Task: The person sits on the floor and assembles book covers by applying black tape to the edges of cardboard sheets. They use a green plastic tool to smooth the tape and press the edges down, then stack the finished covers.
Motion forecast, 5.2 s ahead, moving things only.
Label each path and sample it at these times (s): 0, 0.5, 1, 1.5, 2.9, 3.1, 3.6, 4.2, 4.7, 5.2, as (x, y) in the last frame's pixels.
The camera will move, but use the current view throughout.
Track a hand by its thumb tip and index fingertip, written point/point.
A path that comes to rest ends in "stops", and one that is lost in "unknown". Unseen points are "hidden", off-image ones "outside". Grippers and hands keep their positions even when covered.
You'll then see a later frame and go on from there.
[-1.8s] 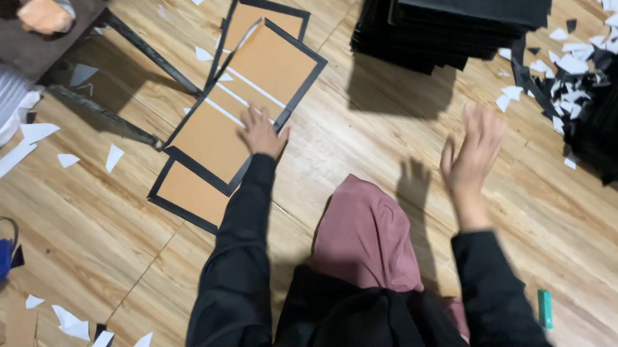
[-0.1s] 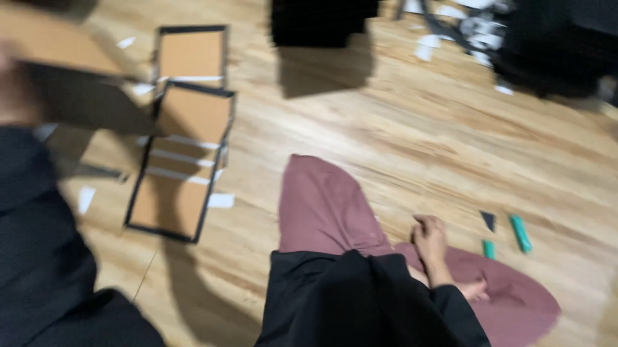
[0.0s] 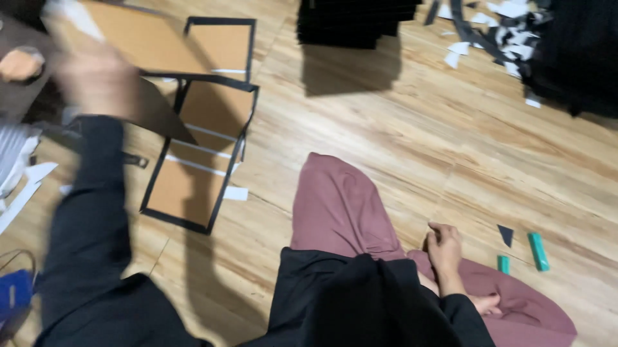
black-edged cardboard cover: (145, 53) (200, 136) (203, 129) stops
green plastic tool: (539, 251) (539, 251) (563, 262) outside outside stops
left hand: (74, 58)/(67, 50) (262, 156)/(249, 134) (276, 151)/(245, 133) (430, 179)/(422, 160) (484, 154)/(484, 157) (468, 179)/(475, 200) (558, 161)/(564, 141) (590, 157)/(576, 148) (574, 170)/(557, 167) outside
right hand: (430, 233)/(431, 225) (479, 243)/(494, 234) (557, 283)/(566, 275) outside (578, 311)/(593, 320) (584, 317)/(598, 324) outside/(602, 243) outside/(607, 247) outside outside

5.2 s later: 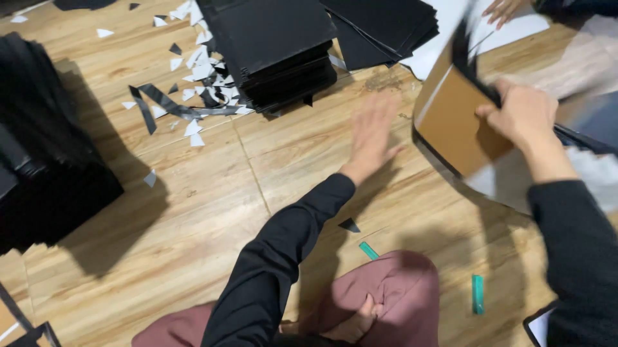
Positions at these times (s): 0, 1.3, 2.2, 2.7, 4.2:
green plastic tool: (477, 294) (477, 294) (477, 294) (481, 284) (268, 184)
stack of cardboard covers with white flaps: (492, 130) (388, 232) (238, 216) (241, 224) (245, 207)
black-edged cardboard cover: hidden hidden (213, 232) (201, 248) (190, 249)
left hand: (405, 148)/(399, 95) (302, 242)/(311, 204) (241, 246)/(224, 223) (261, 217)/(283, 203) (268, 236)/(275, 215)
right hand: (479, 109)/(492, 93) (454, 198)/(442, 165) (336, 231)/(331, 226) (471, 276)/(491, 281) (273, 190)/(273, 180)

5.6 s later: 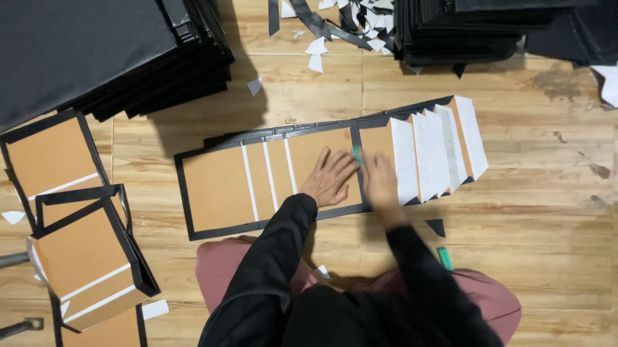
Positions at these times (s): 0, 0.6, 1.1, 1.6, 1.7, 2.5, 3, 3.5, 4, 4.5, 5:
green plastic tool: (358, 155) (400, 231) (401, 223) (415, 202) (406, 194) (373, 201) (364, 119) (386, 218) (418, 227) (421, 226) (414, 212)
black-edged cardboard cover: (272, 179) (227, 198) (213, 189) stops
black-edged cardboard cover: hidden (351, 170) (345, 154) (329, 164) (327, 162) (328, 159) (328, 159) (328, 159) (301, 157) (296, 151) (296, 151)
black-edged cardboard cover: hidden hidden hidden hidden hidden hidden hidden hidden (376, 167) (376, 167) (364, 159)
left hand: (348, 186)/(359, 163) (315, 173)/(317, 153) (404, 180)/(407, 179) (362, 201)/(383, 183) (362, 199)/(380, 181) (359, 188)/(359, 180) (356, 186)/(356, 181) (369, 194)/(390, 179) (358, 181)/(366, 170) (354, 202)/(367, 181) (411, 185)/(439, 180)
right hand: (362, 167)/(362, 155) (395, 210)/(392, 214) (385, 212)/(395, 208) (414, 207)/(417, 194) (401, 195)/(405, 181) (376, 210)/(378, 196) (364, 126)/(367, 119) (390, 218)/(393, 208) (401, 210)/(406, 211) (401, 213)/(406, 212) (393, 202)/(409, 198)

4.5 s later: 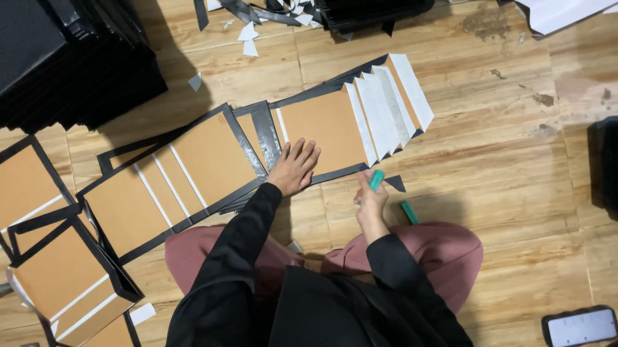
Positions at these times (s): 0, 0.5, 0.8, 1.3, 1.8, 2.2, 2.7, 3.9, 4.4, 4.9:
green plastic tool: (376, 181) (368, 169) (361, 170) (365, 136) (336, 109) (344, 173) (325, 101) (348, 140) (350, 176) (377, 169)
black-edged cardboard cover: (321, 133) (307, 127) (302, 127) (297, 130) (296, 130) (296, 130) (296, 130) (296, 130) (299, 132) (275, 139)
left hand: (312, 173)/(320, 150) (358, 143)/(380, 132) (344, 148)/(351, 140) (335, 161)/(348, 136) (333, 157)/(339, 139) (332, 155)/(338, 132) (332, 153)/(337, 129) (324, 148)/(329, 114) (331, 150)/(350, 137) (314, 160)/(322, 147)
right hand: (359, 174)/(365, 173) (351, 166)/(365, 159) (345, 168)/(357, 161) (361, 138)/(366, 126) (338, 117)/(340, 109) (345, 179)/(346, 171) (329, 110)/(329, 100) (347, 145)/(355, 136) (352, 180)/(351, 177) (362, 167)/(368, 165)

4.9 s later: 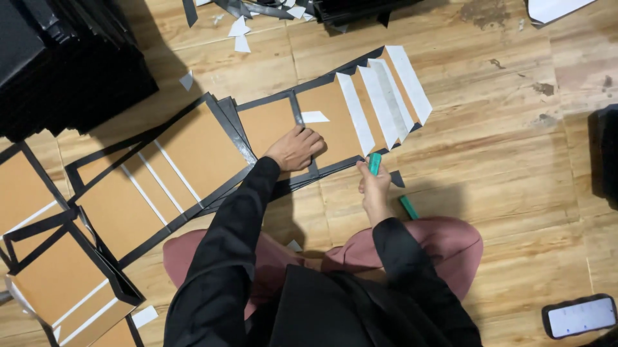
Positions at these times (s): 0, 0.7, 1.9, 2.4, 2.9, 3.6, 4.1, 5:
green plastic tool: (375, 165) (388, 171) (341, 106) (357, 145) (345, 158) (355, 147) (301, 109) (398, 161)
black-edged cardboard cover: (328, 125) (321, 124) (319, 121) (320, 130) (320, 130) (320, 130) (320, 130) (316, 133)
left hand: (311, 158)/(319, 144) (360, 133)/(369, 131) (341, 153)/(346, 137) (338, 163)/(337, 148) (337, 160)/(339, 136) (301, 142)/(301, 124) (272, 151)/(277, 126) (341, 145)/(351, 141)
right hand: (359, 164)/(366, 161) (371, 165)/(382, 161) (345, 109)/(346, 103) (362, 153)/(370, 143) (350, 164)/(351, 155) (351, 151)/(356, 146) (301, 118)/(305, 110) (380, 158)/(385, 160)

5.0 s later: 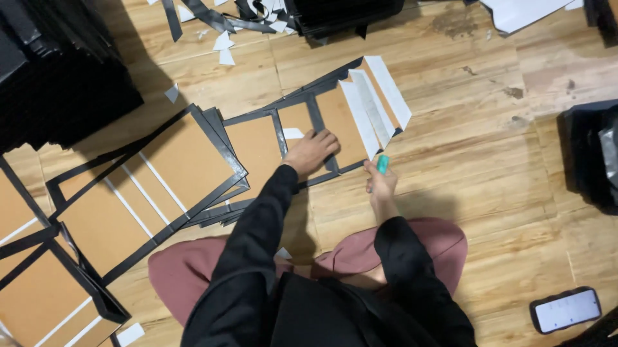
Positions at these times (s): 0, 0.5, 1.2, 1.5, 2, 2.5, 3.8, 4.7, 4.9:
green plastic tool: (382, 165) (360, 168) (384, 162) (376, 157) (312, 85) (335, 170) (355, 152) (312, 93) (309, 97)
black-edged cardboard cover: (301, 140) (275, 140) stops
left hand: (326, 151)/(335, 146) (309, 147)/(311, 144) (324, 152)/(340, 136) (323, 157)/(338, 134) (325, 153)/(323, 143) (323, 155)/(318, 145) (334, 171)/(342, 146) (329, 165)/(327, 156) (326, 164)/(323, 155)
right hand: (365, 162)/(370, 164) (343, 166)/(356, 159) (371, 159)/(380, 153) (379, 148)/(376, 146) (315, 95)/(314, 83) (340, 168)/(344, 168) (346, 163)/(352, 157) (316, 99)/(317, 89) (314, 103)/(315, 95)

